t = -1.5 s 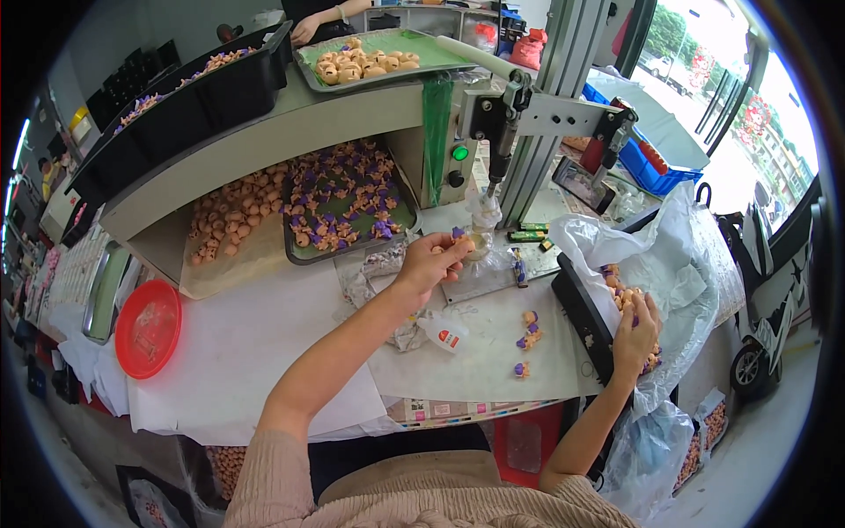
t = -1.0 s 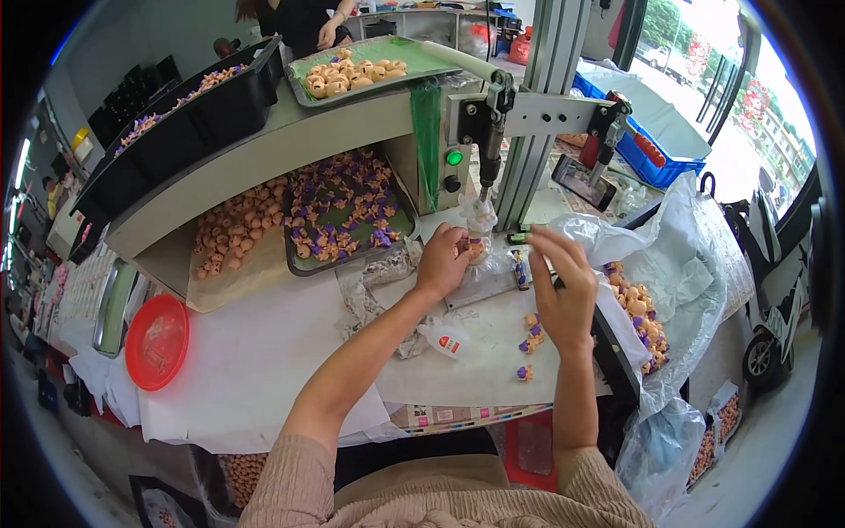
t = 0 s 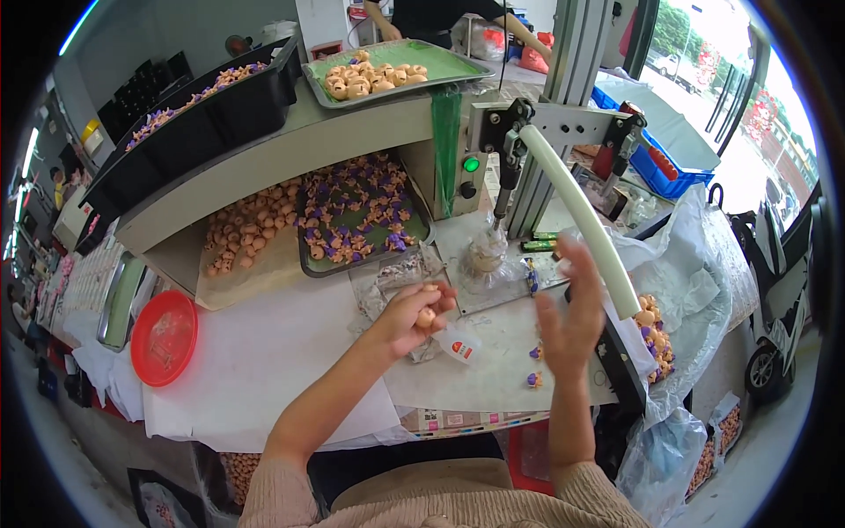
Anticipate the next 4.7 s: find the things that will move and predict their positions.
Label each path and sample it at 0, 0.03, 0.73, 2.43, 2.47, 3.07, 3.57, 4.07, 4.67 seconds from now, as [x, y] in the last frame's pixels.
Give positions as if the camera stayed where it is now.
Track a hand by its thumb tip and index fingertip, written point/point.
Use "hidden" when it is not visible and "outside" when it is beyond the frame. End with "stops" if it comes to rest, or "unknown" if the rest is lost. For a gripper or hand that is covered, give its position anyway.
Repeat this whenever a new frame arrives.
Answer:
white glue bottle with yellow nozzle: [458, 346] [458, 346] [483, 360] [477, 393] [477, 393] [482, 394] [481, 396] [483, 397] [489, 396]
peach doll head: [430, 290] [428, 294] [393, 374] [407, 381] stops
peach doll head: [424, 317] [418, 323] [380, 407] hidden hidden hidden hidden hidden hidden
left hand: [439, 289]/[446, 285] [433, 293]/[443, 290] [384, 373]/[402, 361] [395, 376]/[409, 369] stops
right hand: [546, 293]/[570, 250] [519, 308]/[540, 267] [460, 371]/[474, 349] [443, 401]/[464, 381] [443, 401]/[464, 380] [447, 402]/[468, 382] [446, 403]/[466, 385] [449, 406]/[470, 387] [453, 406]/[475, 389]

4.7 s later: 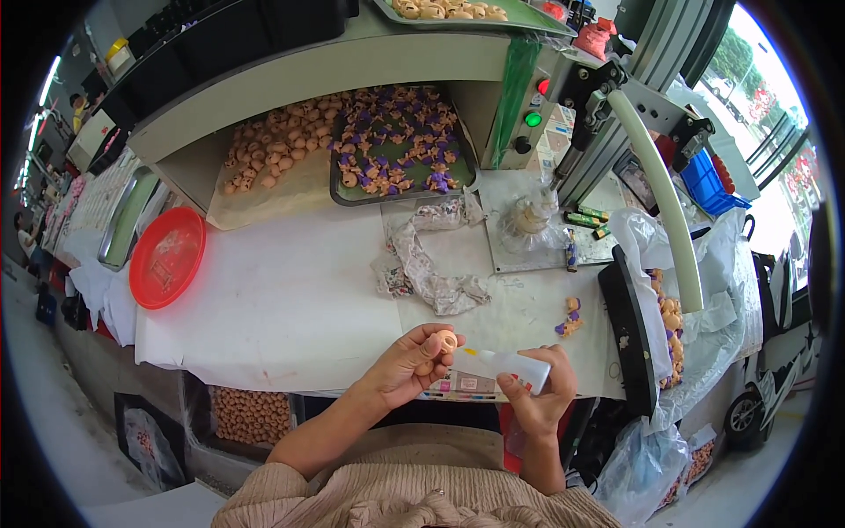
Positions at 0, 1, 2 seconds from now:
white glue bottle with yellow nozzle: [518, 370] [485, 301] [485, 301]
peach doll head: [446, 341] [473, 346] [476, 357]
small purple doll body: [565, 327] [578, 329] [494, 353]
left hand: [434, 338]/[448, 328] [460, 349]/[473, 332] [467, 362]/[477, 342]
right hand: [494, 377]/[520, 361] [580, 333]/[579, 320] [497, 355]/[504, 346]

